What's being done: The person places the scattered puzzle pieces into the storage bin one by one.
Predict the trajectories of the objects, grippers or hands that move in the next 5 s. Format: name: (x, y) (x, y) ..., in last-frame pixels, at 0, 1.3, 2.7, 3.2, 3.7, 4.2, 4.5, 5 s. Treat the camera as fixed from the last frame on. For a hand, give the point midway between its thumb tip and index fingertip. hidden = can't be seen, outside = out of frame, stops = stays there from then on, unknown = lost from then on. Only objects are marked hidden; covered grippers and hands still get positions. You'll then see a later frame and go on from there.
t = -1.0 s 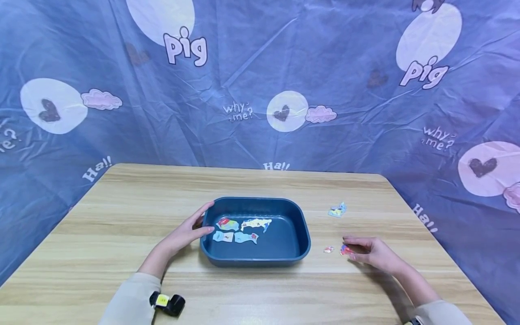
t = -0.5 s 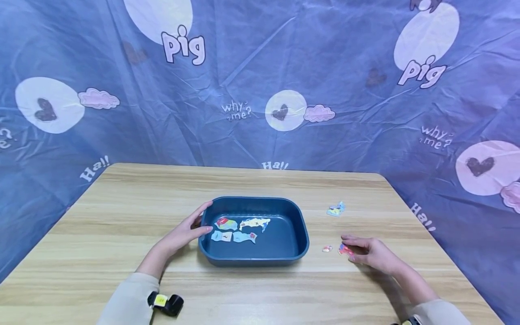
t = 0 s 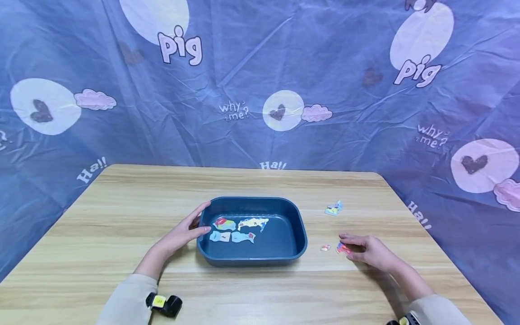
red and blue puzzle piece: (343, 248) (341, 246) (319, 213) (305, 202) (287, 202) (274, 208) (269, 211) (267, 213)
right hand: (349, 250) (348, 249) (325, 216) (312, 205) (293, 205) (280, 210) (275, 213) (272, 215)

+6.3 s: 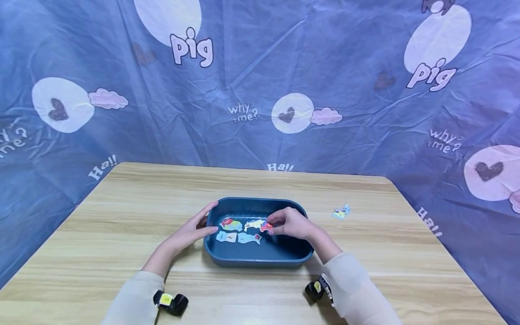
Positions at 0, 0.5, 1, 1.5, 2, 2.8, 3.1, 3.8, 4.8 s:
red and blue puzzle piece: (266, 227) (266, 231) (268, 234) (270, 237) stops
right hand: (271, 231) (270, 235) (272, 236) (275, 238) (275, 240) (276, 229) (285, 216) (323, 209) (348, 207)

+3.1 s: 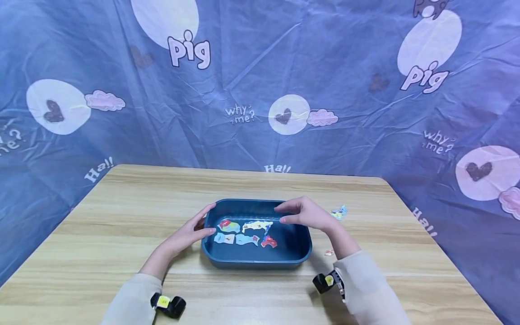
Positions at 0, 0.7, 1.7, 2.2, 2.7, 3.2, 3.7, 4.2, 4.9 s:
right hand: (283, 217) (320, 209) (344, 207) (346, 214) (347, 215) (343, 216) (345, 217) (346, 218) (341, 217)

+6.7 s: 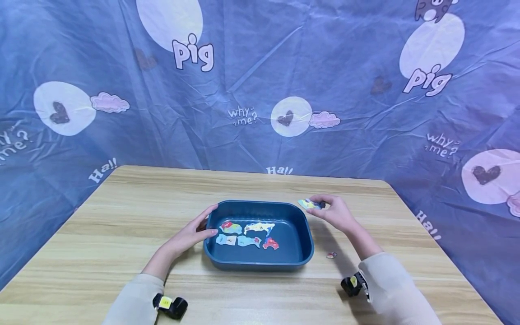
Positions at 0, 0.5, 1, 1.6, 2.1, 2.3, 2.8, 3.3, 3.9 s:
light blue and yellow puzzle piece: (309, 204) (297, 203) (280, 204) (267, 204) (254, 207) (249, 210) (241, 219) (234, 228) (229, 237)
right hand: (314, 207) (302, 205) (285, 205) (271, 206) (259, 208) (254, 212) (244, 221) (238, 231) (232, 240)

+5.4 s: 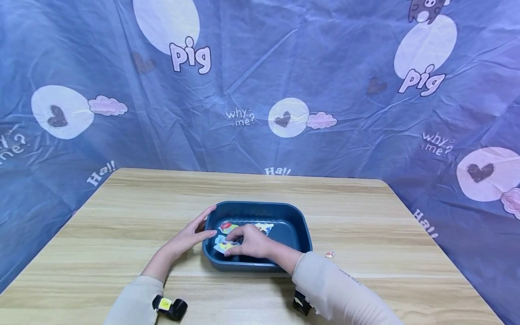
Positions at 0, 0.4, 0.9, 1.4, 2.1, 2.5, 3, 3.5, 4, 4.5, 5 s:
light blue and yellow puzzle piece: (225, 247) (224, 250) (223, 253) (223, 257) (229, 257) stops
right hand: (227, 251) (226, 253) (226, 256) (227, 257) (237, 236) (250, 227) (279, 216) (311, 219) (332, 234) (336, 251) (335, 256)

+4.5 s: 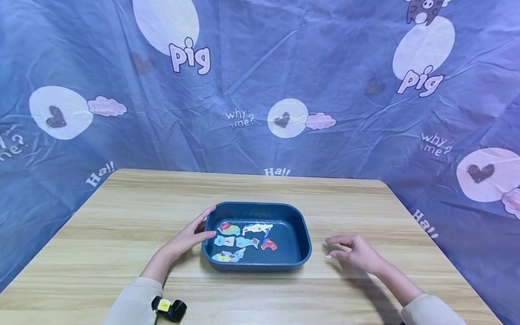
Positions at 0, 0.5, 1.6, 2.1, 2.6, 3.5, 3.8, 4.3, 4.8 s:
tiny pink puzzle piece: (329, 255) (329, 255) (328, 253) (327, 252) (327, 250) (326, 232) (322, 220) (300, 212) (280, 219)
right hand: (335, 251) (334, 256) (335, 256) (334, 255) (335, 254) (333, 236) (328, 224) (307, 215) (287, 222)

